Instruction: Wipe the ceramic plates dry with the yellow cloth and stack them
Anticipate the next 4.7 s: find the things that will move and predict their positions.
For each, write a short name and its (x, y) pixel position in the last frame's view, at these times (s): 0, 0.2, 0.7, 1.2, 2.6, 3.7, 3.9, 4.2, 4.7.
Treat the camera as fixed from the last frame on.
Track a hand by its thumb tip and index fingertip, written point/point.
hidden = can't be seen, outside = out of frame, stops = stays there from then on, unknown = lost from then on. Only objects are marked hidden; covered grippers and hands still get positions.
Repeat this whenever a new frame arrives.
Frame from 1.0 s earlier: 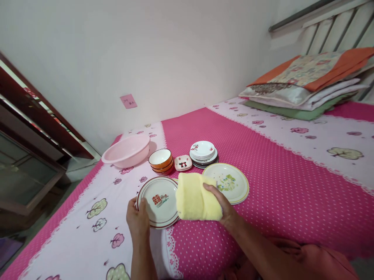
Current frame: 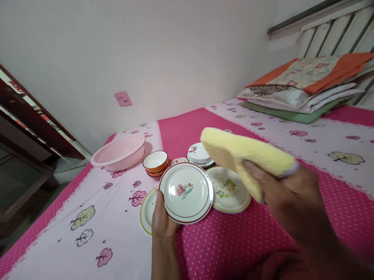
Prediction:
yellow cloth: (248, 157) (194, 170) (180, 203) (199, 180) (182, 205) (226, 183) (218, 190) (215, 186) (207, 186)
red-rimmed plate with red emblem: (186, 192) (187, 193) (188, 193) (184, 192) hidden (207, 217) (207, 219) (199, 213) (180, 185)
right hand: (245, 161)/(243, 149) (202, 184)/(192, 164) (182, 231)/(167, 210) (202, 201)/(188, 183) (180, 228)/(165, 206) (234, 161)/(208, 170) (216, 198)/(208, 188) (209, 190)/(203, 180) (201, 180)/(201, 171)

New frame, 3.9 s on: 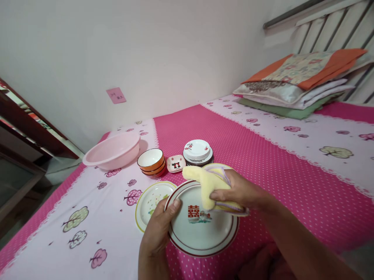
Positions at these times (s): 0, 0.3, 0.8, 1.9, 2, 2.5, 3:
yellow cloth: (213, 187) (210, 184) (202, 183) (204, 181) (207, 179) (197, 188) (208, 180)
red-rimmed plate with red emblem: (202, 216) (194, 211) (175, 183) (176, 182) (183, 195) (167, 191) (184, 200)
left hand: (181, 197)/(184, 192) (172, 193)/(175, 188) (153, 192)/(157, 183) (155, 187)/(154, 183) (157, 187)/(158, 184) (144, 191)/(144, 187) (158, 191)/(160, 195)
right hand: (210, 196)/(203, 185) (203, 188)/(198, 178) (196, 178)/(196, 168) (196, 179)/(193, 171) (199, 181)/(193, 174) (189, 187)/(186, 179) (200, 185)/(196, 179)

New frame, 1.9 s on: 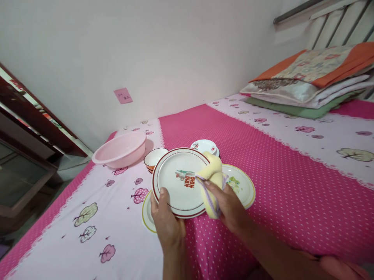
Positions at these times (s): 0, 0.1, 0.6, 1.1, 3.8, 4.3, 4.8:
yellow cloth: (212, 181) (215, 179) (204, 188) (216, 180) (156, 242) (163, 241) (197, 193)
red-rimmed plate with red emblem: (183, 181) (191, 194) (175, 190) (192, 199) (231, 185) stops
left hand: (162, 186)/(160, 182) (165, 186)/(165, 183) (152, 189)/(151, 185) (166, 189)/(167, 194) unknown
right hand: (204, 179)/(200, 171) (207, 181)/(200, 174) (196, 186)/(193, 179) (208, 185)/(203, 179) (171, 275)/(169, 229) outside/(172, 224) (213, 178)/(194, 178)

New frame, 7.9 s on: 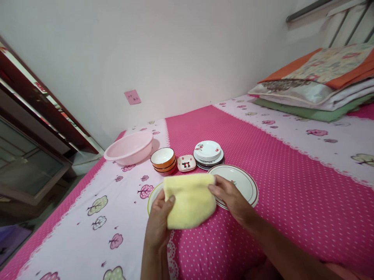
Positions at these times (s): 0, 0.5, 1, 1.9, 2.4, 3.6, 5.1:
yellow cloth: (189, 200) (205, 190) (213, 182) (217, 172) (188, 208) (185, 204) (220, 174)
yellow-rimmed floral plate: (155, 198) (155, 198) (169, 203) (186, 198) (195, 198) (202, 198) (208, 217)
left hand: (178, 197)/(177, 185) (153, 202)/(147, 205) (152, 210)/(148, 214) (169, 192)/(175, 186) (168, 191)/(185, 189) (174, 200)/(178, 189) (183, 197)/(189, 192)
right hand: (208, 186)/(202, 183) (204, 189)/(200, 186) (210, 179)/(209, 175) (218, 180)/(216, 168) (195, 228)/(179, 212) (190, 221)/(172, 205) (217, 180)/(212, 175)

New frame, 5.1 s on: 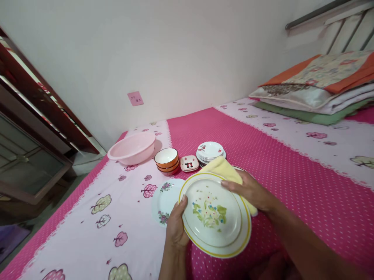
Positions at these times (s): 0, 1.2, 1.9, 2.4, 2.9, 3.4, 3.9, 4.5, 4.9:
yellow cloth: (225, 173) (232, 173) (227, 205) (227, 193) (215, 198) (219, 194) (218, 192) (205, 219) (201, 204)
yellow-rimmed floral plate: (214, 214) (194, 195) (226, 232) (202, 203) (191, 186) (193, 195) (192, 178) (183, 187) (215, 189)
left hand: (187, 195)/(193, 191) (183, 193)/(178, 185) (215, 214)/(219, 207) (186, 196)/(181, 189) unknown
right hand: (223, 178)/(216, 174) (226, 167)/(227, 167) (215, 208)/(207, 185) (217, 180)/(213, 173) (209, 186)/(207, 182) (211, 185)/(208, 180) (213, 186)/(212, 179) (212, 213)/(195, 199) (201, 215)/(184, 193)

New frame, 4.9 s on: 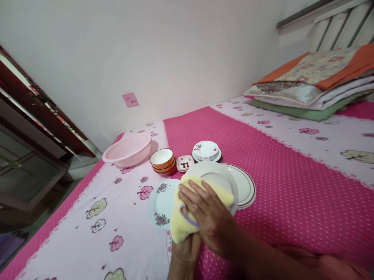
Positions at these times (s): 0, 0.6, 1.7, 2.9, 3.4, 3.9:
yellow cloth: (195, 205) (202, 196) (248, 191) hidden hidden hidden
yellow-rimmed floral plate: (210, 189) (185, 189) (214, 199) hidden outside (222, 199)
left hand: (175, 196)/(182, 184) (162, 195)/(173, 184) (181, 195)/(186, 192) unknown
right hand: (195, 216)/(177, 195) (205, 206)/(192, 182) (237, 184)/(233, 175) unknown

